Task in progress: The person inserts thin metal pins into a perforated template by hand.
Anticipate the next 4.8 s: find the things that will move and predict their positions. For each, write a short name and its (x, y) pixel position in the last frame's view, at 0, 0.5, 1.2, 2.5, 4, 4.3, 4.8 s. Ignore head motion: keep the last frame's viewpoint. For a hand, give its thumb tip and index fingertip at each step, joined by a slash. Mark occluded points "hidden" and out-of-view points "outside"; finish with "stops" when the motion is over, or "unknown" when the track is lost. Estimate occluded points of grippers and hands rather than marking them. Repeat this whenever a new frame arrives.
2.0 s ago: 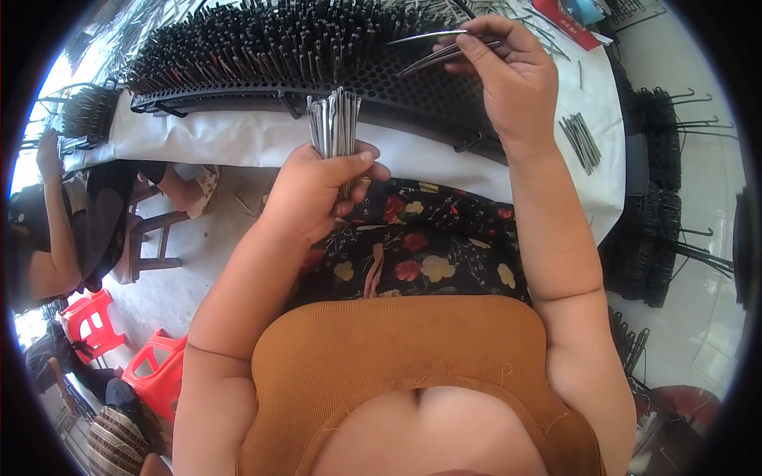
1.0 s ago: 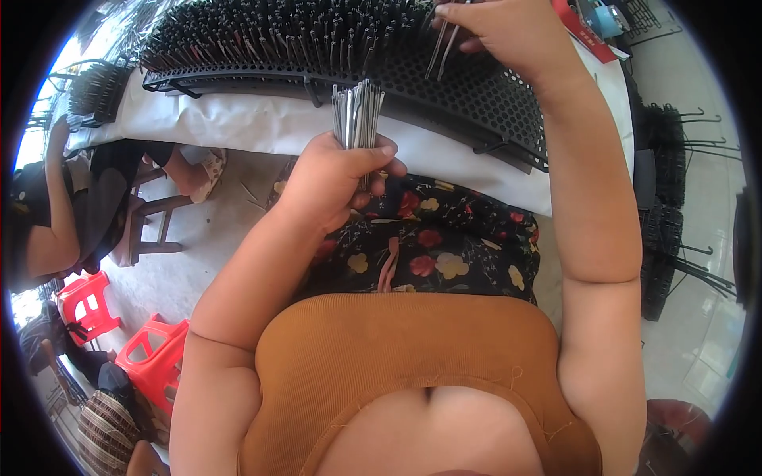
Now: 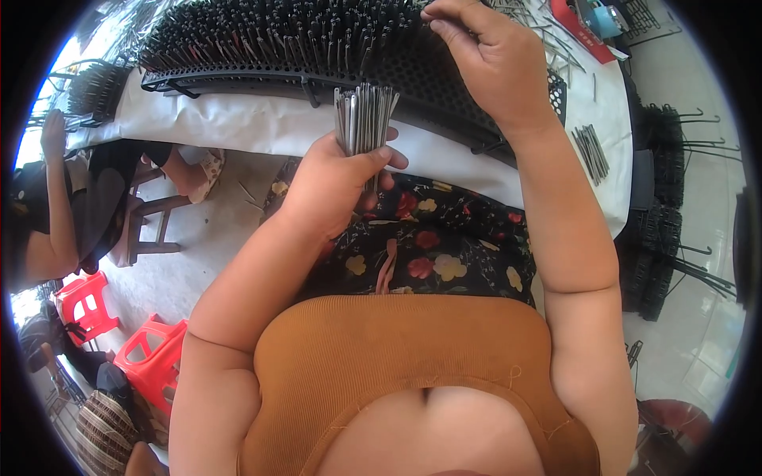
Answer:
bundle of thin metal pins: (364, 126) (369, 121) (384, 120) (409, 132) (372, 134) stops
left hand: (391, 150)/(395, 138) (392, 139)/(396, 136) (407, 135)/(414, 135) (426, 164)/(431, 154) (397, 159)/(400, 154) stops
right hand: (440, 22)/(434, 7) (441, 27)/outside (502, 37)/(507, 18) (444, 123)/(439, 101) (530, 70)/(534, 60) (516, 78)/(517, 65) (480, 37)/(476, 16)

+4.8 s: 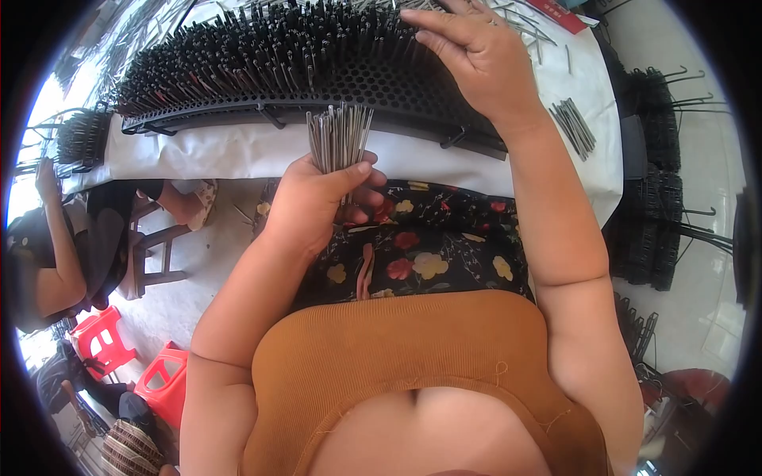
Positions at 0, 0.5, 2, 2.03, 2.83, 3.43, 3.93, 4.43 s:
bundle of thin metal pins: (339, 144) (342, 141) hidden hidden (325, 136) (336, 127) (331, 135) (324, 129)
right hand: (417, 30)/(408, 10) (428, 76)/(422, 50) (365, 29)/(354, 15) (364, 31)/(353, 17) (362, 29)/(349, 5) (441, 32)/(445, 8) (411, 39)/(405, 11) (396, 58)/(384, 22)

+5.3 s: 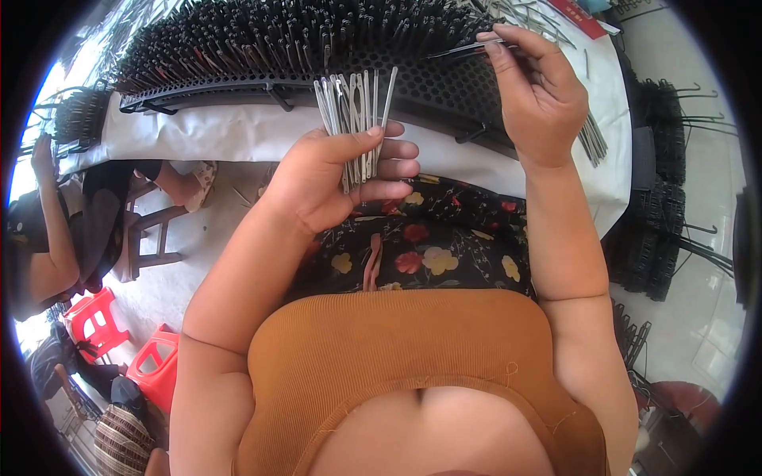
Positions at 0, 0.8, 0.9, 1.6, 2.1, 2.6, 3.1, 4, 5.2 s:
bundle of thin metal pins: (355, 121) (347, 113) (356, 112) (372, 128) (365, 126) (322, 118) (325, 119) (336, 127) (337, 135)
left hand: (372, 128)/(396, 131) (375, 129)/(383, 129) (381, 130)/(388, 129) (394, 153)/(401, 149) (393, 151)/(405, 145) (351, 135)/(365, 135) (351, 138)/(362, 137) (365, 145)/(389, 149) (362, 157)/(375, 157)
right hand: (495, 47)/(499, 27) (464, 36)/(462, 18) (464, 30)/(470, 14) (497, 44)/(505, 9) (412, 93)/(408, 55) (440, 29)/(440, 12) (401, 52)/(395, 29) (363, 95)/(349, 50) (504, 59)/(501, 39)

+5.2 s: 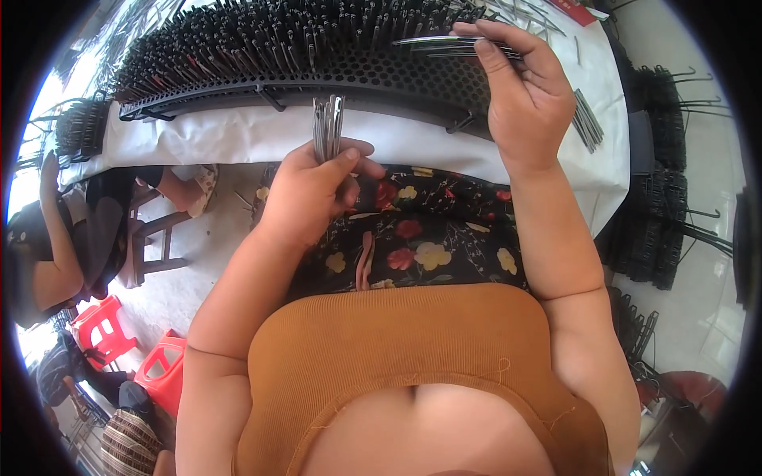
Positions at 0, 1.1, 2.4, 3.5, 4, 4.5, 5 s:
right hand: (484, 46)/(480, 26) (482, 43)/(470, 27) (436, 6)/outside (412, 12)/outside (427, 14)/(424, 5) (454, 22)/(446, 14) (431, 34)/(411, 11)

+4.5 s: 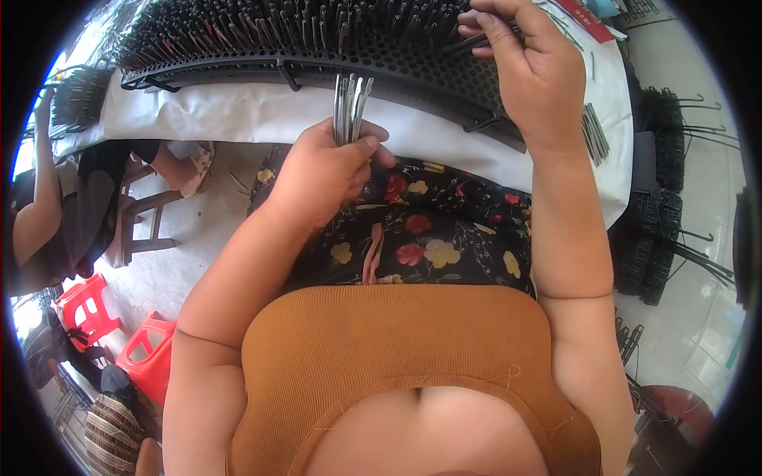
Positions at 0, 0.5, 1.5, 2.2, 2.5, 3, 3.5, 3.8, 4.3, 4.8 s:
bundle of thin metal pins: (349, 113) (350, 115) (348, 117) (350, 118) (352, 118) (363, 118) (368, 126) (342, 114) (336, 115) (332, 108)
left hand: (369, 140)/(379, 138) (369, 143)/(379, 139) (367, 145)/(376, 141) (368, 146)/(376, 143) (371, 144)/(377, 144) (375, 138)/(388, 141) (388, 142)/(412, 139) (368, 135)/(383, 137) (354, 128)/(369, 131) (352, 120)/(377, 122)
right hand: (493, 21)/(486, 13) (463, 29)/(447, 5) (437, 27)/(421, 14) (432, 16)/(426, 19) (431, 13)/(414, 12) (468, 17)/(471, 6) (416, 103)/(407, 61) (452, 26)/(450, 8) (397, 13)/outside (401, 41)/(397, 9)

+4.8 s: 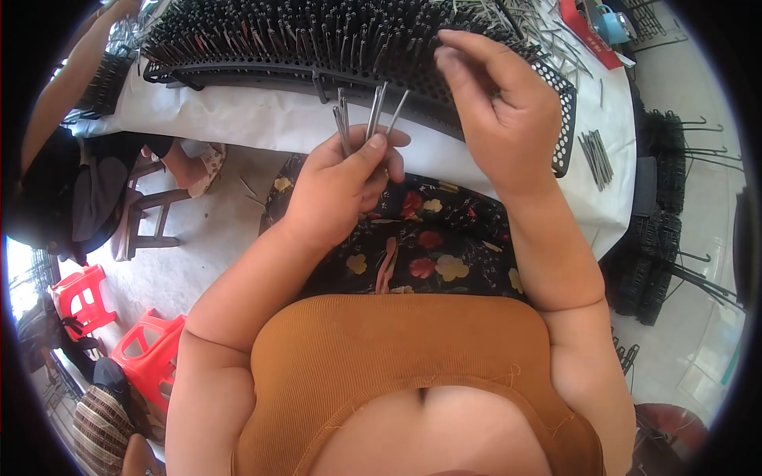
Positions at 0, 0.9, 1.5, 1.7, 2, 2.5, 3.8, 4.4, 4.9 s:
bundle of thin metal pins: (364, 124) (379, 135) (377, 124) (376, 124) (384, 123) (401, 129) (508, 59) hidden hidden
left hand: (383, 138)/(404, 141) (394, 156)/(399, 152) (389, 148)/(396, 142) (387, 146)/(396, 144) (385, 140)/(401, 143) (398, 146)/(415, 150) (414, 187)/(413, 163) (415, 188)/(415, 164) (390, 172)/(382, 141)
right hand: (438, 68)/(437, 37) (500, 72)/(503, 62) (488, 76)/(484, 62) (458, 45)/(447, 23) (467, 50)/(460, 26) (459, 47)/(442, 8) (492, 58)/(497, 31) (491, 65)/(484, 55) (614, 121)/(622, 109)

